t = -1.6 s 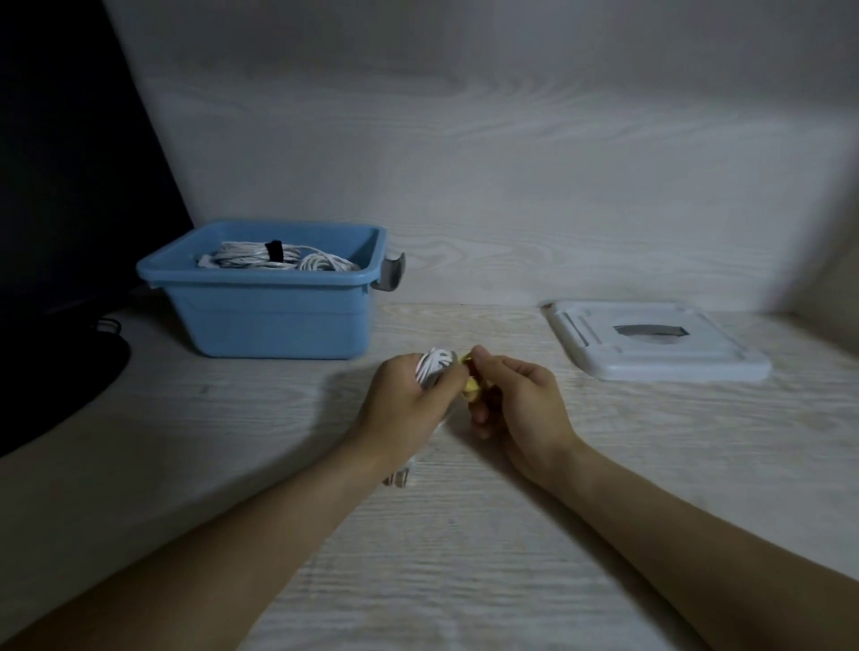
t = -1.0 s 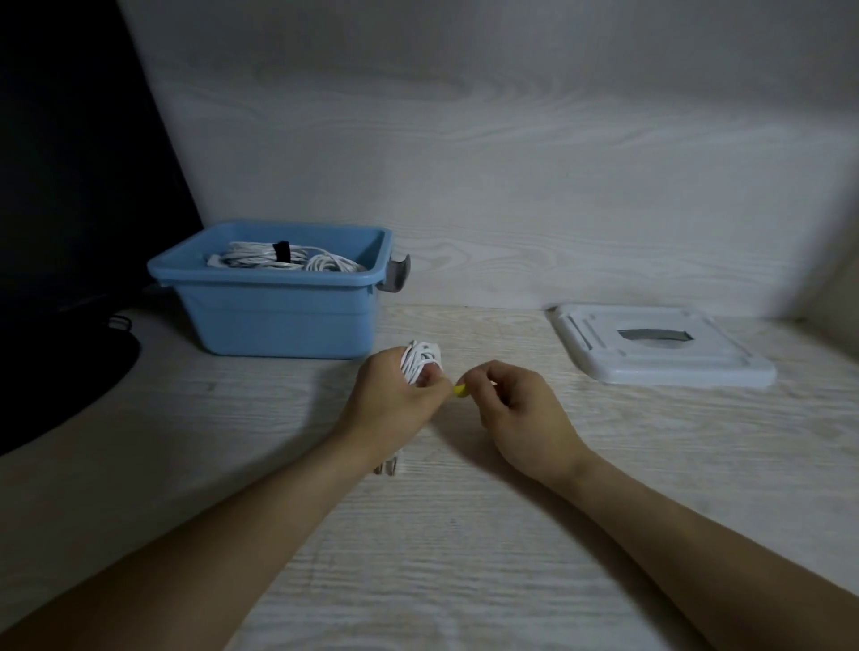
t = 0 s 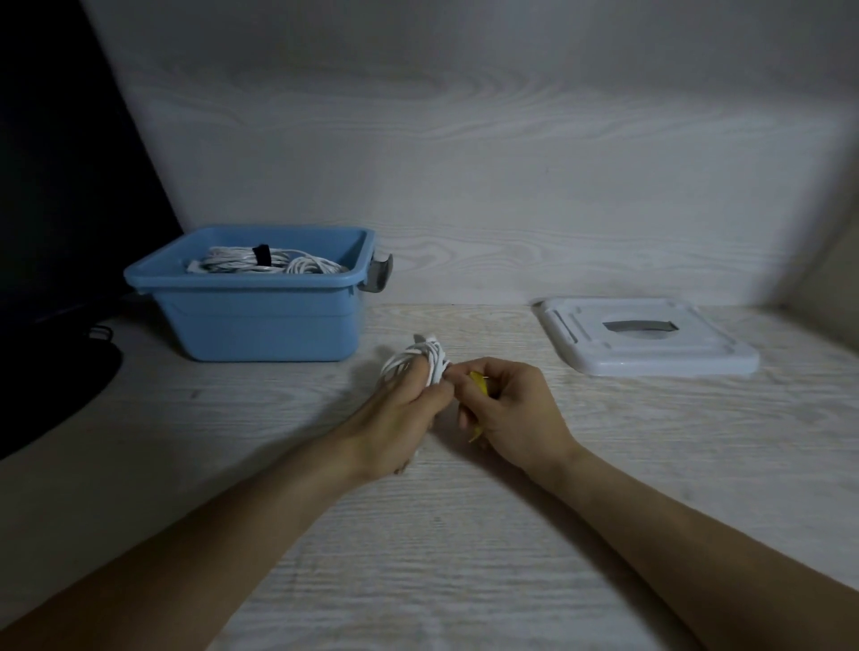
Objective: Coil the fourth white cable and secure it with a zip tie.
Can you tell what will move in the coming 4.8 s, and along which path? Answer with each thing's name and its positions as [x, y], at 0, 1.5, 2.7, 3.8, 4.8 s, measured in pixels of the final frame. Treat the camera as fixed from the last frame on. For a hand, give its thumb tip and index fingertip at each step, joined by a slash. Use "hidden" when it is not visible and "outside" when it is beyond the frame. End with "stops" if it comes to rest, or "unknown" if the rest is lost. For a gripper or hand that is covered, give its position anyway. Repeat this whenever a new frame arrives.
coiled white power cable: [424, 360] [421, 384] [422, 378] [413, 388] [440, 397]
yellow cable tie: [478, 389] [460, 410] [465, 346] [492, 381] [468, 383]
left hand: [452, 378]/[443, 396] [439, 398]/[443, 372] [416, 331]/[419, 390] [406, 333]/[431, 371] [462, 351]/[469, 366]
right hand: [453, 368]/[447, 389] [435, 397]/[441, 392] [441, 368]/[428, 394] [441, 392]/[462, 386] [440, 422]/[418, 390]

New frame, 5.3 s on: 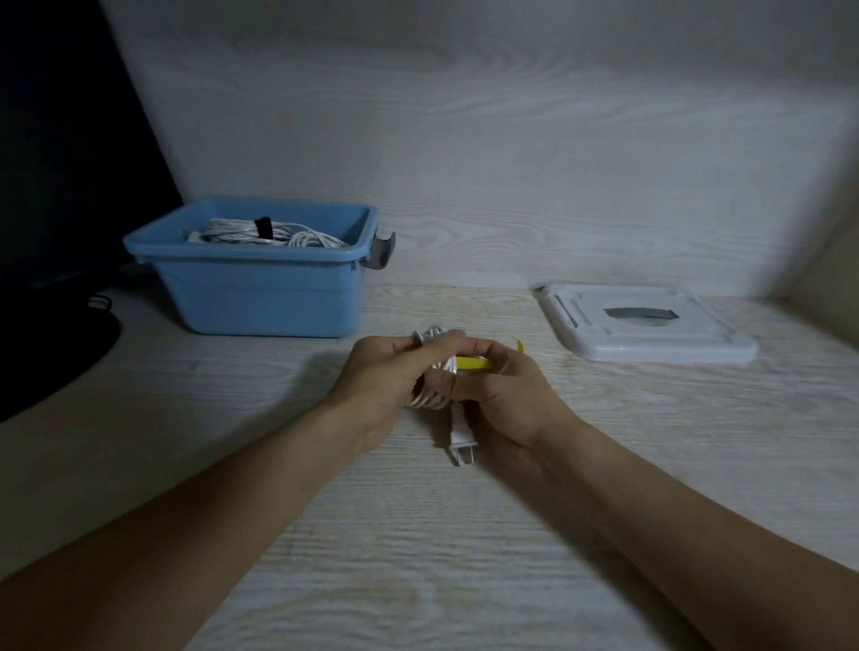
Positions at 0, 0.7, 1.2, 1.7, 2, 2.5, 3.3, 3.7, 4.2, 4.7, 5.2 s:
coiled white power cable: [435, 376] [438, 377] [440, 371] [426, 377] [441, 382] [424, 379] [433, 339] [383, 422] [393, 410] [399, 418] [441, 368]
yellow cable tie: [472, 362] [471, 363] [485, 342] [475, 341] [475, 339] [472, 344] [471, 365] [444, 377] [441, 384] [439, 391] [445, 378]
left hand: [463, 336]/[467, 350] [447, 347]/[461, 355] [451, 328]/[465, 350] [435, 340]/[459, 357] [439, 346]/[471, 361] [442, 347]/[454, 374] [447, 364]/[442, 392] [448, 370]/[433, 402] [447, 381]/[443, 400] [432, 398]/[435, 403] [443, 381]/[443, 336]
right hand: [418, 385]/[430, 355] [431, 379]/[427, 350] [454, 341]/[450, 336] [446, 338]/[437, 328] [451, 338]/[446, 337] [456, 358]/[447, 340] [453, 386]/[455, 386] [459, 366]/[449, 368] [448, 356]/[444, 377] [454, 375]/[439, 379] [457, 358]/[465, 362]

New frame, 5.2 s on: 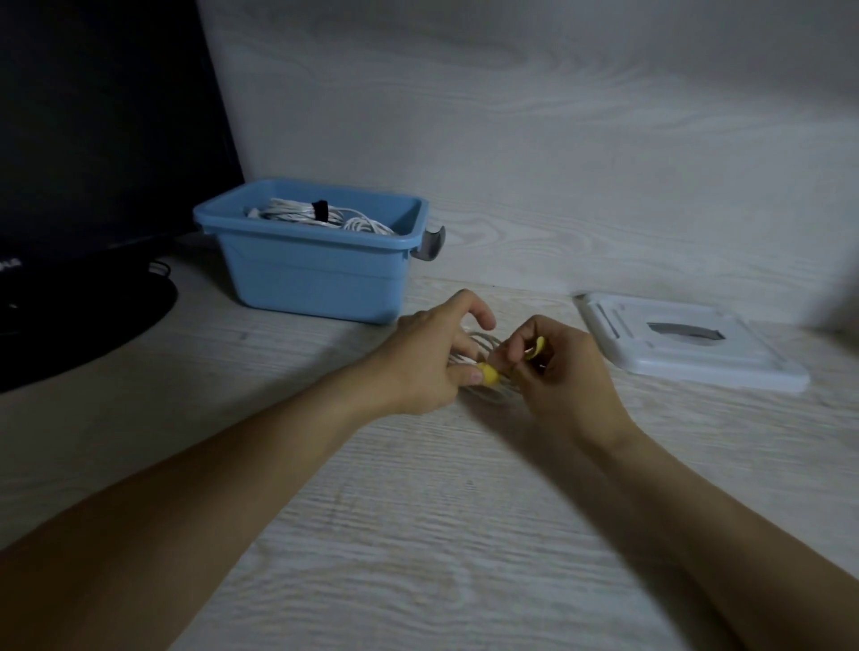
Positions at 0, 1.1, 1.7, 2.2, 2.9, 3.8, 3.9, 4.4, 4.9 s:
coiled white power cable: [486, 362] [522, 384] [472, 340] [477, 361] [466, 364] [478, 371] [481, 371] [480, 370] [486, 381]
yellow cable tie: [489, 373] [507, 370] [465, 322] [473, 335] [474, 334] [493, 341] [493, 341] [499, 341] hidden
left hand: [486, 376]/[491, 331] [478, 372]/[511, 349] [446, 310]/[464, 307] [458, 345]/[474, 357] [457, 328]/[465, 351] [479, 328]/[482, 337] [480, 326]/[484, 337] [484, 327]/[490, 331] [487, 333]/[495, 349]
right hand: [502, 354]/[512, 359] [510, 350]/[534, 347] [529, 321]/[543, 321] [497, 339]/[492, 340] [476, 346]/[469, 345] [487, 356]/[479, 372] [500, 350]/[490, 373] [502, 334]/[482, 353] [501, 334]/[492, 331]

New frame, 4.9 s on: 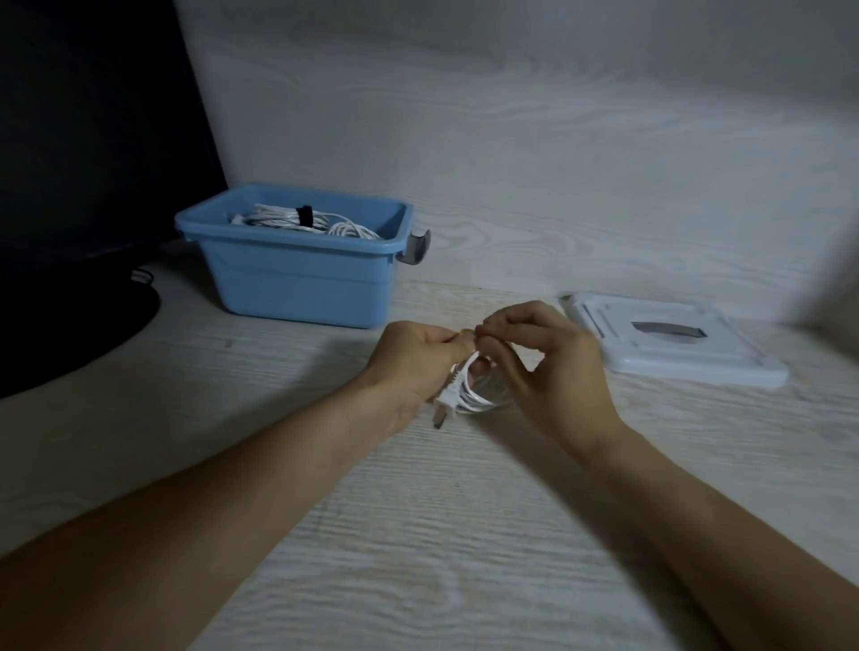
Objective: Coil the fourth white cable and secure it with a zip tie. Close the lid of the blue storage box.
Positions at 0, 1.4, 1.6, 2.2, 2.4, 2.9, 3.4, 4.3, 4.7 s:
coiled white power cable: [472, 383] [479, 373] [480, 374] [423, 228] [365, 96] [335, 126] [379, 215] [465, 205] hidden
yellow cable tie: hidden [473, 349] [455, 314] [398, 201] [372, 115] [328, 122] [385, 222] hidden hidden
blue storage box: [302, 258] [302, 258] [302, 258] [302, 258] [302, 258] [302, 258] [302, 258] [393, 262] [406, 268]
white box lid with gray handle: [671, 338] [671, 338] [671, 338] [671, 338] [671, 338] [671, 338] [671, 338] [660, 299] [474, 157]
left hand: [472, 336]/[480, 351] [475, 318]/[473, 359] [478, 328]/[475, 367] [397, 201]/[409, 213] [376, 124]/[373, 100] [334, 122]/[322, 120] [375, 186]/[376, 193] [488, 261]/[496, 245] [393, 172]/[399, 202]
right hand: [486, 336]/[477, 333] [482, 355]/[488, 335] [482, 351]/[487, 339] [496, 326]/[500, 305] [486, 334]/[489, 316] [482, 343]/[483, 329] [480, 348]/[483, 331] [618, 243]/[617, 230] [458, 124]/[454, 118]

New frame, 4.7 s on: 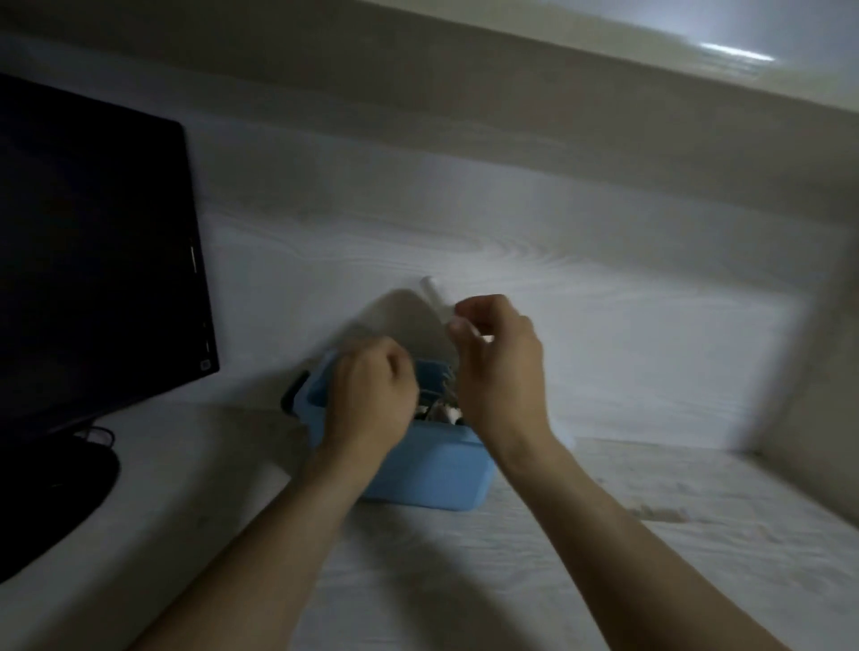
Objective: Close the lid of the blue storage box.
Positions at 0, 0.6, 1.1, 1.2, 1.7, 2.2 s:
white box lid with gray handle: [470, 336] [424, 372] [408, 381] [406, 384] [412, 388] [416, 391]
left hand: [398, 348]/[402, 376] [331, 349]/[333, 389] [335, 364]/[327, 384] [325, 373]/[323, 386] [336, 378]/[328, 385] [337, 375]/[332, 382]
right hand: [460, 317]/[456, 311] [428, 440]/[445, 375] [430, 435]/[445, 382] [436, 449]/[452, 384] [435, 450]/[479, 396] [500, 398]/[503, 429]

